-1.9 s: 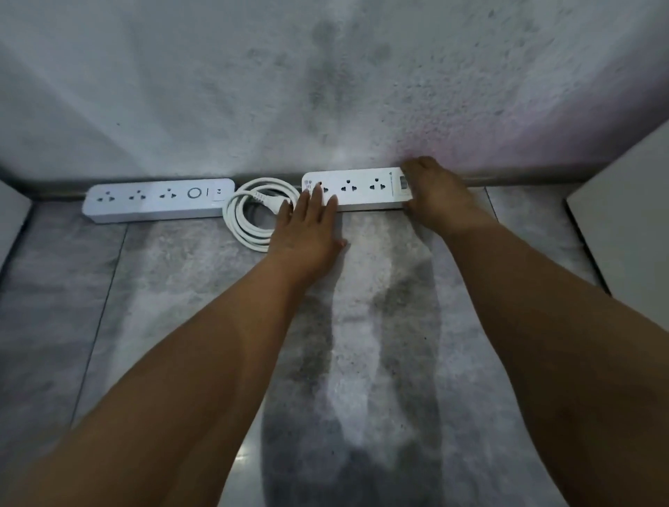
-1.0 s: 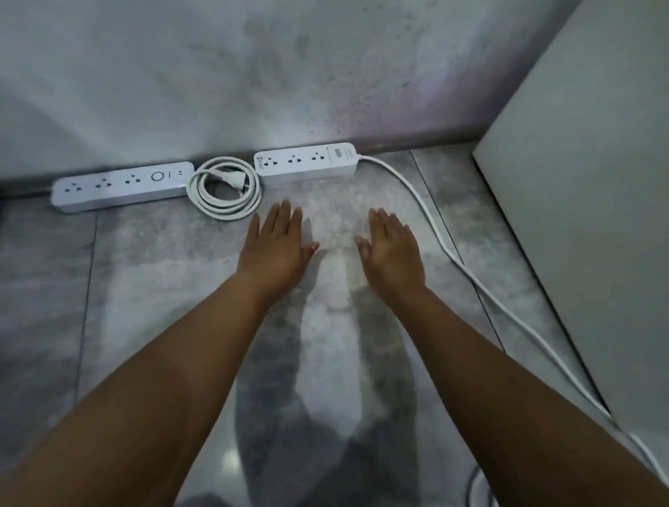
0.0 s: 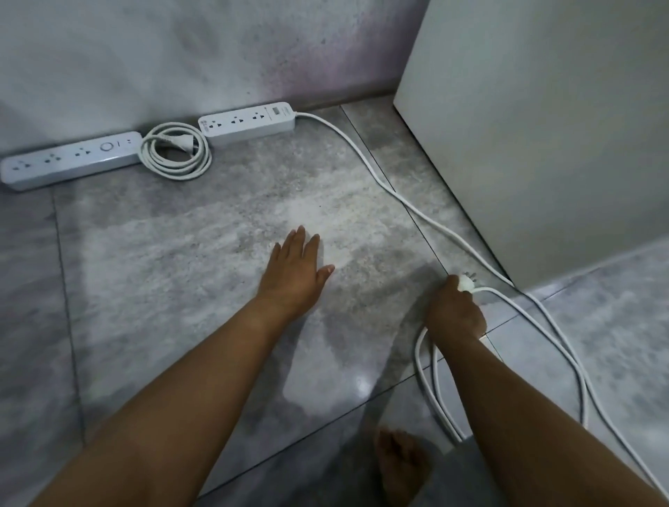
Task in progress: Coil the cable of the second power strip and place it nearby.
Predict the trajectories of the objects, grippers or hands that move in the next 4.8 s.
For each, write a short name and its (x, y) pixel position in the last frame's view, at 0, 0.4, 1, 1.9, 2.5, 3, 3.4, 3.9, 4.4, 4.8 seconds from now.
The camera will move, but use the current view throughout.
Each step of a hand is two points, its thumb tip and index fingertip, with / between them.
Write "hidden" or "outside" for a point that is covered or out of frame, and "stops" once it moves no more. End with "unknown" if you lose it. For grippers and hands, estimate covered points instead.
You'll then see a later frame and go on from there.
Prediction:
white power cable with plug: (497, 303) (387, 354) (274, 265) (235, 244) (213, 252) (242, 253) (229, 252) (229, 209) (221, 217) (230, 210)
left hand: (330, 262)/(314, 230) (346, 275)/(345, 288) (181, 149)/(178, 162) (149, 220)/(176, 221) (128, 199)/(151, 210) (186, 208)/(189, 216) (162, 204)/(171, 221) (146, 191)/(165, 209) (132, 186)/(147, 204) (141, 184)/(158, 202)
right hand: (448, 298)/(450, 286) (361, 236)/(353, 218) (239, 162)/(257, 184) (215, 181)/(204, 181) (155, 180)/(201, 161) (194, 178)/(205, 196) (212, 197)/(213, 209) (218, 153)/(224, 182) (203, 169)/(203, 192) (212, 190)/(206, 173)

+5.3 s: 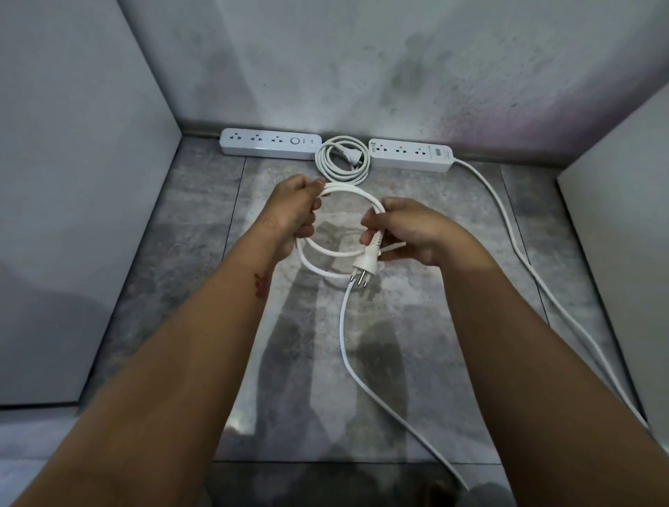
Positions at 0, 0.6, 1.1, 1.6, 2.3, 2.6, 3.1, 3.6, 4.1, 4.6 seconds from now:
white power cable with plug: (345, 228) (358, 221) (366, 211) (375, 202) (391, 192) (386, 195) (357, 208) (349, 237) (368, 205) (353, 215)
left hand: (321, 181)/(325, 193) (329, 189)/(346, 201) (338, 182)/(360, 194) (345, 185)/(364, 193) (363, 215)/(371, 260) (347, 200)/(371, 222) (327, 190)/(341, 196) (342, 161)/(354, 205) (337, 182)/(354, 197) (357, 161)/(360, 188)
right hand: (364, 222)/(363, 220) (384, 184)/(379, 202) (387, 162)/(386, 183) (407, 168)/(395, 184) (430, 148)/(420, 167) (427, 162)/(414, 177) (390, 195)/(381, 204) (348, 202)/(358, 206) (392, 189)/(395, 202) (362, 184)/(361, 195)

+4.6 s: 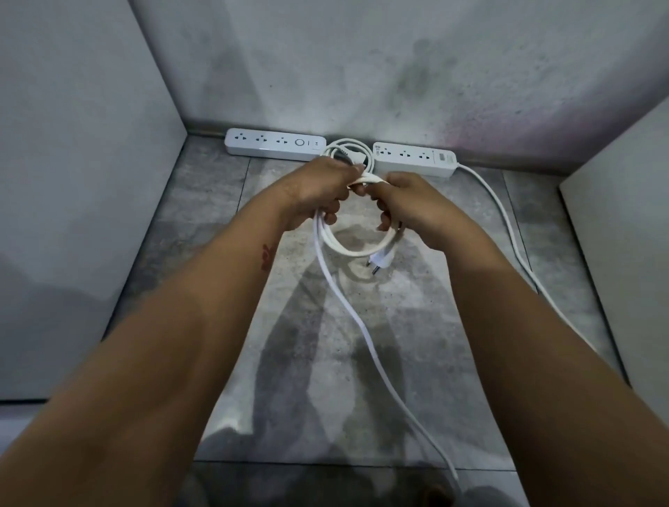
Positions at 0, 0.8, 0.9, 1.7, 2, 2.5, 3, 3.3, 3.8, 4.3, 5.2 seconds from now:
white power cable with plug: (358, 217) (389, 195) (393, 191) (351, 171) (333, 222) (349, 239) (360, 216) (349, 224) (358, 216) (364, 212) (365, 226)
left hand: (363, 164)/(365, 190) (348, 199)/(365, 233) (354, 206)/(373, 239) (326, 166)/(339, 165) (325, 177)/(327, 191) (349, 180)/(356, 207) (335, 183)/(343, 209) (333, 184)/(338, 211) (335, 179)/(343, 202) (337, 182)/(351, 204) (351, 191)/(346, 190)
right hand: (367, 186)/(366, 198) (421, 153)/(412, 180) (432, 150)/(421, 175) (372, 192)/(349, 203) (355, 194)/(391, 169) (358, 213)/(363, 224) (373, 199)/(378, 221) (398, 205)/(394, 222) (374, 200)/(377, 209) (372, 205)/(391, 193) (389, 169)/(365, 207)

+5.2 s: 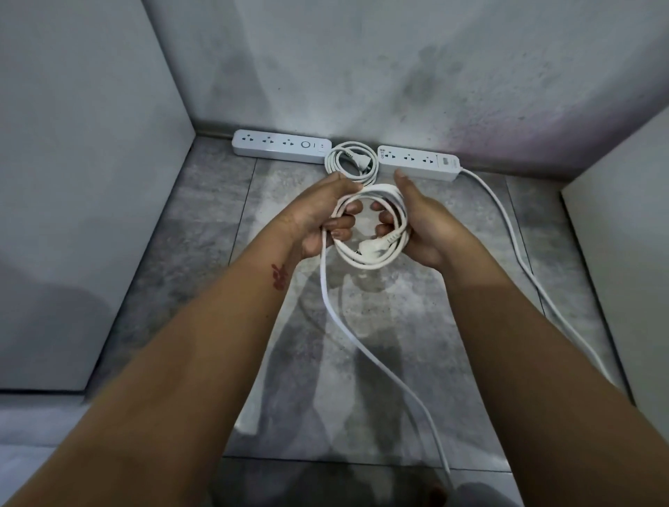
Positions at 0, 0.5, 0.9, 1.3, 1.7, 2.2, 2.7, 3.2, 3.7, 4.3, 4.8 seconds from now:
white power cable with plug: (370, 227) (375, 221) (372, 235) (392, 213) (379, 217) (379, 204) (370, 234) (386, 213) (365, 213) (379, 233) (381, 220)
left hand: (357, 192)/(352, 192) (352, 183)/(362, 202) (367, 181)/(366, 200) (356, 200)/(342, 225) (341, 182)/(337, 212) (347, 181)/(371, 204) (376, 186)/(380, 191) (358, 186)/(383, 218) (339, 171)/(355, 196) (361, 181)/(380, 212) (356, 181)/(371, 208)
right hand: (395, 171)/(371, 208) (402, 182)/(388, 200) (378, 183)/(377, 217) (423, 180)/(415, 200) (411, 185)/(405, 207) (420, 180)/(401, 197) (378, 160)/(374, 190) (424, 156)/(413, 192) (405, 174)/(394, 195) (413, 175)/(405, 212) (422, 195)/(398, 207)

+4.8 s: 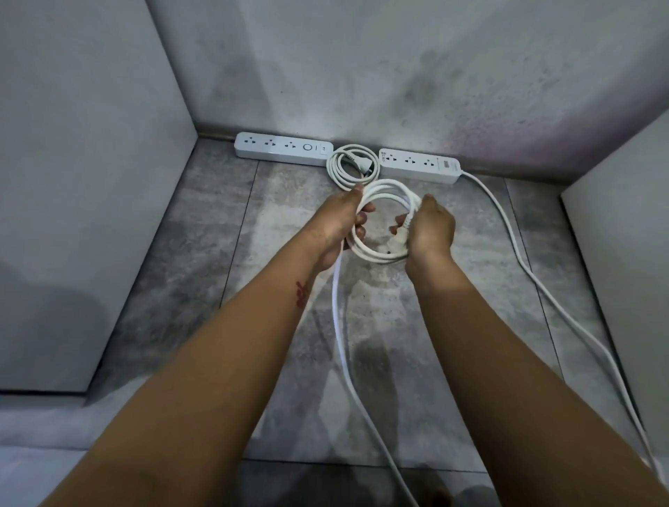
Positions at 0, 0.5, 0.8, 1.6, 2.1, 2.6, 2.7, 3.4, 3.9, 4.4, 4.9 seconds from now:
white power cable with plug: (384, 222) (380, 241) (381, 245) (397, 222) (395, 201) (372, 213) (371, 219) (395, 217) (391, 198) (381, 239) (390, 222)
left hand: (358, 183)/(374, 210) (371, 195)/(386, 219) (365, 210)/(381, 222) (368, 198)/(377, 219) (348, 172)/(377, 199) (334, 172)/(355, 191) (342, 171)/(359, 194) (366, 174)/(389, 204) (350, 178)/(377, 197) (371, 192)/(377, 215) (367, 171)/(382, 205)
right hand: (424, 197)/(400, 209) (391, 177)/(393, 218) (400, 192)/(393, 224) (424, 179)/(418, 204) (439, 179)/(422, 199) (412, 211)/(389, 221) (411, 193)/(388, 208) (440, 168)/(417, 202) (441, 180)/(408, 199) (387, 169)/(375, 208) (431, 173)/(417, 203)

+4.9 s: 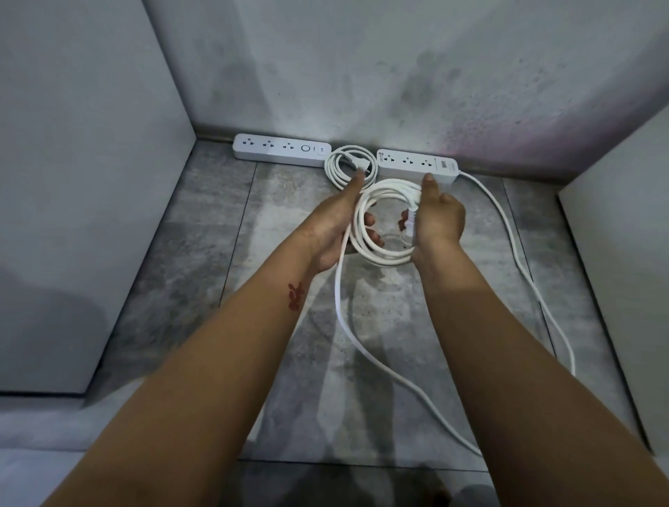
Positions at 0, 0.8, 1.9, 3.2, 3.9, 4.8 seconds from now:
white power cable with plug: (388, 222) (374, 234) (385, 230) (401, 203) (375, 220) (378, 217)
left hand: (365, 171)/(380, 205) (370, 178)/(373, 202) (371, 184)/(381, 197) (355, 191)/(386, 215) (351, 191)/(370, 194) (343, 186)/(373, 221)
right hand: (428, 173)/(414, 203) (384, 180)/(389, 202) (412, 174)/(408, 206) (457, 168)/(429, 189) (418, 168)/(389, 191) (409, 165)/(413, 190)

